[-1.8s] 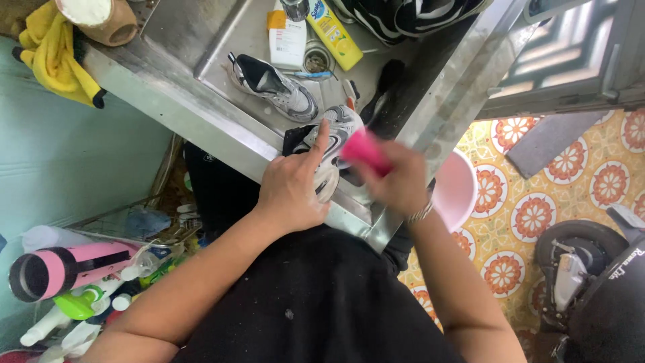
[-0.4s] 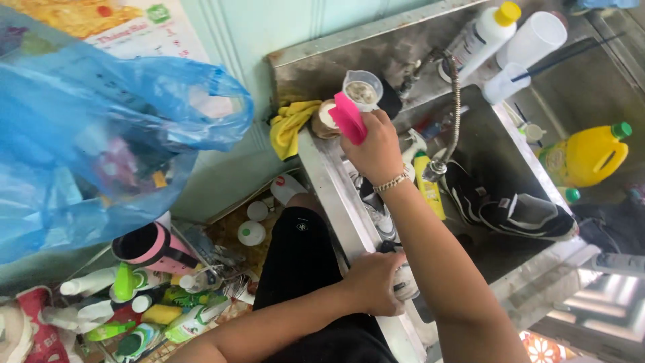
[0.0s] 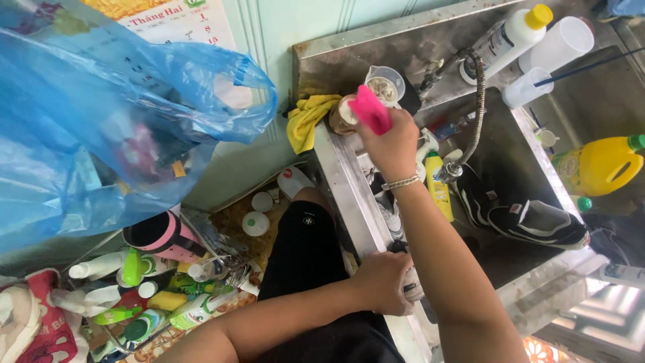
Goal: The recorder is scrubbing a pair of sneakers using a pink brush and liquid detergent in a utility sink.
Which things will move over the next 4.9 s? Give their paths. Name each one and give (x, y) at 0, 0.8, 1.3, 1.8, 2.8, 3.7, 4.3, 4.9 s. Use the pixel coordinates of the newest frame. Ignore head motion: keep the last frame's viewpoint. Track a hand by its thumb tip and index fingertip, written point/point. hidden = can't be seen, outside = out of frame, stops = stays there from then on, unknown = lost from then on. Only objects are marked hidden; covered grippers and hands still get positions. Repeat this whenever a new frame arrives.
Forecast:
pink scrub brush: (370, 110) (452, 305) (445, 304) (444, 306) (440, 308) (436, 314) (446, 307) (452, 301)
white and grey sneaker: (408, 274) (439, 262) (441, 263) (444, 264) (447, 263) stops
left hand: (408, 305)/(416, 267) (409, 298)/(446, 248) (415, 298)/(454, 257) (420, 298)/(453, 255) (417, 297)/(456, 259) (425, 298)/(459, 263) (415, 295)/(454, 262) (430, 298)/(454, 253)
right hand: (363, 123)/(377, 115) (440, 317)/(464, 292) (427, 310)/(444, 300) (431, 312)/(446, 302) (431, 314)/(443, 300) (433, 319)/(446, 301) (434, 314)/(446, 297) (435, 311)/(446, 301)

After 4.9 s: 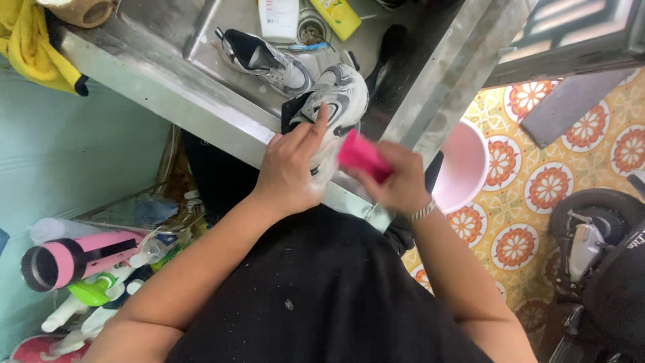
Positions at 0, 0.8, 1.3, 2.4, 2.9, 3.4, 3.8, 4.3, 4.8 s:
pink scrub brush: (363, 156) (348, 171) (342, 166) (344, 162) (338, 171) (344, 155) (353, 148) (341, 170) (340, 157)
white and grey sneaker: (333, 116) (332, 112) (334, 115) (328, 109) (325, 112) (326, 116) (323, 108) (325, 112) (320, 113)
left hand: (334, 172)/(324, 104) (336, 173)/(316, 98) (337, 176)/(310, 91) stops
right hand: (349, 180)/(357, 161) (341, 177)/(350, 157) (339, 172)/(351, 151) (338, 168)/(348, 146) (336, 171)/(343, 146) (335, 171)/(345, 146) (339, 166)/(349, 145) (335, 171)/(346, 151) (332, 169)/(338, 147)

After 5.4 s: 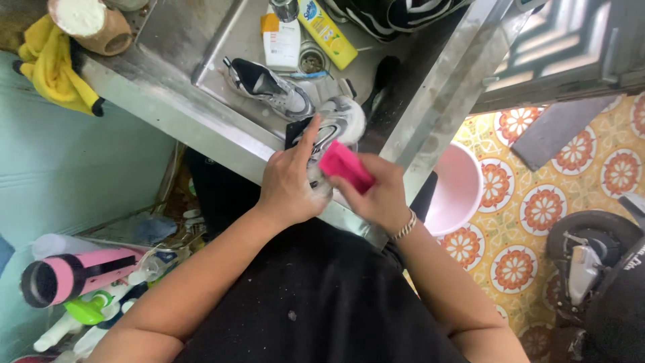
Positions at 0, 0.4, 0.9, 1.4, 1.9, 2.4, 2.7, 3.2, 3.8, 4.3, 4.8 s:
pink scrub brush: (346, 167) (368, 141) (358, 148) (380, 127) (330, 98) (52, 10) (56, 11) (273, 46) (351, 169) (347, 179) (345, 183)
white and grey sneaker: (330, 135) (323, 145) (321, 149) (318, 147) (259, 128) (248, 160) (254, 155) (256, 135) (290, 129) (290, 120) (290, 118)
left hand: (333, 183)/(315, 113) (326, 185)/(309, 119) (325, 195)/(322, 130) (317, 193)/(283, 117) (276, 180)/(229, 116) (268, 200)/(223, 153) (284, 206)/(230, 153) (281, 203)/(255, 163) (320, 193)/(307, 143) (327, 182)/(319, 146) (321, 181)/(323, 148)
right hand: (337, 172)/(349, 152) (353, 150)/(368, 132) (350, 154)/(362, 136) (363, 138)/(378, 124) (311, 116)/(324, 81) (71, 42)/outside (75, 40)/(79, 2) (274, 55)/(265, 40) (338, 180)/(349, 146) (338, 183)/(358, 165) (338, 186)/(356, 167)

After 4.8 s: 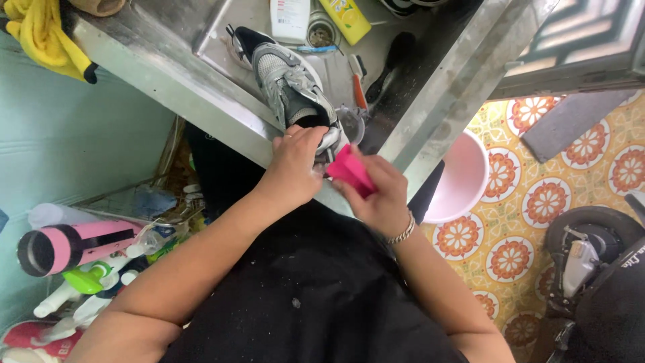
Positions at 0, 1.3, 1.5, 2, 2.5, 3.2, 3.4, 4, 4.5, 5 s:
pink scrub brush: (351, 170) (372, 155) (365, 166) (360, 164) (371, 161) (363, 143) (368, 175) (354, 163) (357, 160) (337, 182)
left hand: (325, 166)/(329, 133) (328, 161)/(333, 130) (321, 160)/(332, 129) (322, 165)/(329, 128) (326, 165)/(333, 130) (318, 168)/(324, 131) (321, 166)/(322, 131) (328, 162)/(301, 116) (323, 160)/(309, 128) (323, 159)/(310, 128)
right hand: (343, 173)/(363, 155) (348, 169)/(364, 150) (348, 172)/(364, 154) (346, 167)/(362, 152) (354, 157)/(361, 151) (349, 148)/(357, 144) (357, 177)/(365, 167) (339, 175)/(356, 137) (340, 176)/(353, 149) (332, 185)/(346, 151)

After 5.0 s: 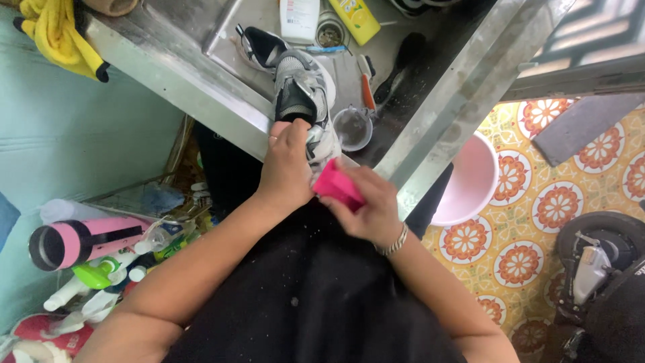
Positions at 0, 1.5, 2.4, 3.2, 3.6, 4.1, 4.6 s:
pink scrub brush: (338, 186) (358, 168) (351, 166) (350, 156) (330, 177) (350, 151) (342, 155)
white and grey sneaker: (305, 109) (306, 110) (307, 111) (311, 124) (306, 123) stops
left hand: (324, 163)/(311, 132) (318, 166)/(313, 134) (323, 164)/(308, 131) (306, 170)/(291, 143) (300, 175)/(286, 134) stops
right hand: (333, 189)/(346, 155) (338, 184)/(350, 154) (335, 183)/(349, 162) (329, 179)/(340, 160) (319, 185)/(327, 149) (326, 178)/(337, 154) (327, 166)/(338, 143)

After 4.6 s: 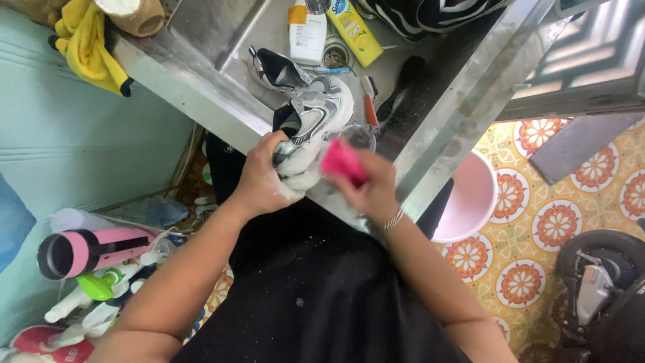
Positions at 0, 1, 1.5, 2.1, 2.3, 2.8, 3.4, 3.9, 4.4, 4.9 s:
pink scrub brush: (344, 163) (417, 34) (422, 19) (424, 16) (414, 22) (391, 37) (418, 16) (432, 33) (420, 46) (383, 90)
white and grey sneaker: (312, 129) (371, 34) (382, 27) (385, 29) (382, 40) (360, 53) (374, 14) (385, 28) (371, 44) (340, 90)
left hand: (305, 184)/(288, 142) (276, 30)/outside outside (317, 33)/(318, 33) (286, 9)/(301, 24) outside outside outside outside (350, 140)/(324, 117)
right hand: (329, 173)/(341, 152) (383, 32)/(404, 19) (381, 30)/(407, 13) (382, 27)/(409, 12) (377, 35)/(402, 21) (357, 51)/(372, 31) (383, 18)/outside (415, 23)/(415, 9) (404, 38)/(401, 30) (365, 86)/(361, 70)

